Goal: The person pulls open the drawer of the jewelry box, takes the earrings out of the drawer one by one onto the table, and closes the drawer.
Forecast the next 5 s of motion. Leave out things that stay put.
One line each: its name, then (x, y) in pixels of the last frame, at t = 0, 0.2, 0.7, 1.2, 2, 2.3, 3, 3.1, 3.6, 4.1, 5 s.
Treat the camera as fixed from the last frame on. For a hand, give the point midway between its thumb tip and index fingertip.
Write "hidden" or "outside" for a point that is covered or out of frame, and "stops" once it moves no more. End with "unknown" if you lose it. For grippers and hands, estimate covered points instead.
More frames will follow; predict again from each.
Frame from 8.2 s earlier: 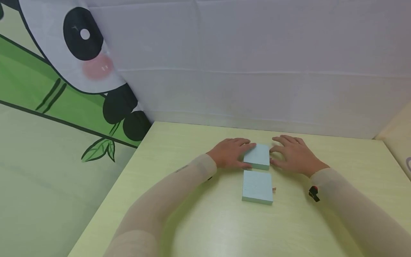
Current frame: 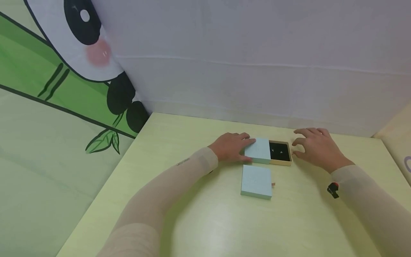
right hand: (287, 151) (285, 150) (278, 153) (276, 156) (275, 157) (275, 158) (275, 158) (275, 158) (275, 158) (276, 157) (277, 153)

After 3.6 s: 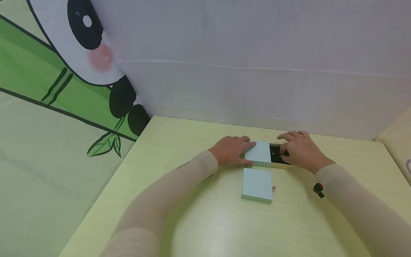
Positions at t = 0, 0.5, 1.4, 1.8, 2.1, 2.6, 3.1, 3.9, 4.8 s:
small silver stud earring: (281, 154) (281, 153) (282, 151) (283, 150) (283, 149) (284, 149) (287, 149) (290, 150) (292, 150)
right hand: (276, 158) (277, 157) (277, 154) (279, 154) (278, 153) (280, 152) (281, 152) (284, 153) (287, 153)

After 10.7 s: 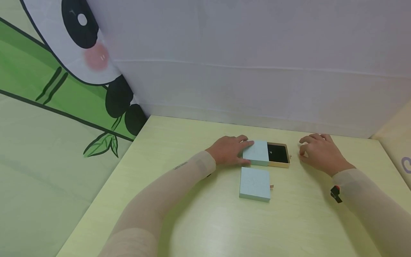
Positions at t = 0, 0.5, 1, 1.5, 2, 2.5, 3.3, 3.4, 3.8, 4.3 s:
right hand: (295, 157) (295, 158) (296, 158) (295, 158) (296, 157) (294, 154) (291, 152) (291, 151) (288, 150) (286, 151)

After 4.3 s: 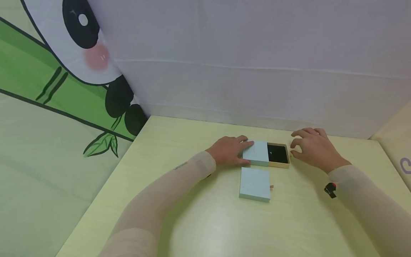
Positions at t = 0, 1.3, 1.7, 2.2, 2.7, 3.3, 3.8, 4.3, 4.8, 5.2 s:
right hand: (285, 152) (279, 151) (277, 151) (275, 151) (272, 152) (270, 151) (268, 152) stops

